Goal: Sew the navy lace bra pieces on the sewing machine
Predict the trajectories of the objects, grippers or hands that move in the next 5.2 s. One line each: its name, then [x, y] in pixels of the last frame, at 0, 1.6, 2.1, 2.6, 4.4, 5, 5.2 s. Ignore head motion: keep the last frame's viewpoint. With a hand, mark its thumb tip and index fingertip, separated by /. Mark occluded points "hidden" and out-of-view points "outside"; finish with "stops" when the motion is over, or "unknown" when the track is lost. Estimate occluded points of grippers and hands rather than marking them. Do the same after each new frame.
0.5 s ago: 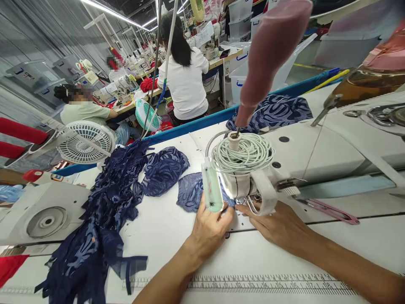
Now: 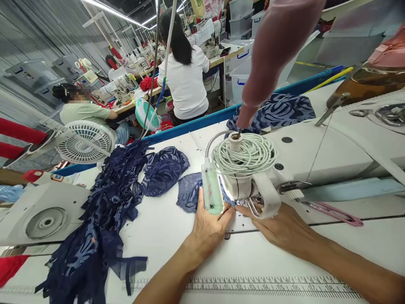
navy lace bra cup piece: [192, 193] hidden hidden [190, 188] [189, 189] [189, 227] [191, 236]

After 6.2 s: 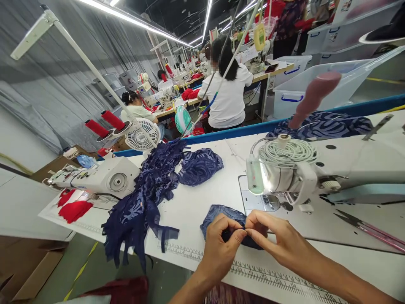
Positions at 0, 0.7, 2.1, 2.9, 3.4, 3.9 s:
navy lace bra cup piece: [225, 216] [209, 248] [262, 273] [267, 272] stops
navy lace bra cup piece: [200, 166] [192, 186] [216, 226] [217, 231] stops
left hand: [243, 229]/[241, 236] [196, 223]/[201, 226] [261, 239]/[258, 243] [268, 237]/[266, 241] [274, 237]/[273, 241] [274, 237]/[271, 240]
right hand: [249, 226]/[255, 237] [204, 195]/[198, 199] [268, 238]/[266, 244] [309, 236]/[302, 233] [279, 235]/[279, 244] [281, 239]/[284, 247]

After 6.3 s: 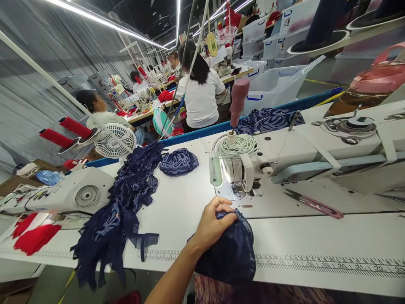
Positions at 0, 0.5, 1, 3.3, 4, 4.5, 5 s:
navy lace bra cup piece: [231, 251] [232, 251] [234, 253] [245, 261] [245, 260] [249, 262] [249, 264]
left hand: [237, 216]/[231, 206] [240, 219]/[235, 202] [240, 216]/[237, 217] [248, 226]/[243, 214] [243, 228]/[241, 224] [238, 223]/[243, 227] [243, 225]/[248, 229]

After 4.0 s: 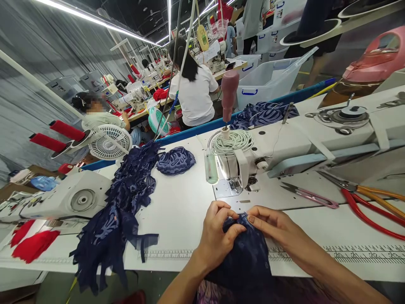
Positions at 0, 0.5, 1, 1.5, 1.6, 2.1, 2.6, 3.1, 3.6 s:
navy lace bra cup piece: [244, 256] [247, 257] [248, 259] [245, 256] [244, 256] [245, 257] [242, 263] [209, 241] [223, 233]
navy lace bra cup piece: hidden hidden hidden hidden hidden hidden hidden [181, 221] [193, 212]
left hand: [241, 223]/[239, 220] [236, 219]/[241, 223] [240, 221]/[246, 224] [241, 219]/[240, 223] [243, 220]/[241, 223] [246, 222]/[243, 225] [239, 223]/[235, 225] [219, 204]/[220, 206] [230, 194]/[233, 195]
right hand: [247, 215]/[248, 226] [246, 215]/[240, 214] [246, 220]/[251, 228] [246, 215]/[239, 204] [245, 217]/[238, 205] [245, 218]/[245, 225] [237, 221]/[241, 229] [226, 205]/[228, 209] [251, 203]/[239, 204]

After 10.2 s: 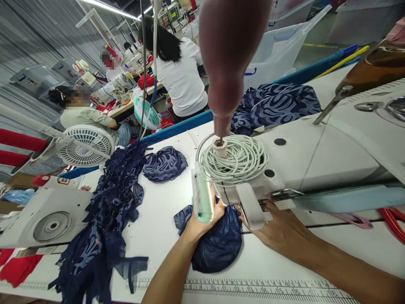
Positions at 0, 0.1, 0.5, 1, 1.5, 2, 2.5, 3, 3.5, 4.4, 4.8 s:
navy lace bra cup piece: [218, 241] [218, 241] [218, 285] outside outside outside outside outside outside outside outside
navy lace bra cup piece: [184, 220] [183, 219] [175, 256] [184, 288] [214, 303] outside outside [298, 298] [299, 293] [298, 294] [294, 286]
left hand: [224, 198]/[221, 195] [224, 196]/[222, 196] [216, 224]/[218, 230] [245, 261]/[242, 259] [248, 261]/[244, 263] [262, 296]/[269, 272] [246, 270]/[248, 278] [278, 300]/[266, 274] [270, 291]/[256, 276] [268, 273]/[248, 259] [264, 269]/[246, 258]
right hand: [248, 215]/[238, 210] [249, 213]/[239, 211] [248, 219]/[239, 217] [253, 257]/[260, 265] [265, 256]/[268, 261] [261, 285]/[276, 294] [279, 293]/[288, 296] [307, 285]/[279, 277] [265, 273]/[264, 274] [260, 270]/[263, 269] [258, 261]/[258, 258]

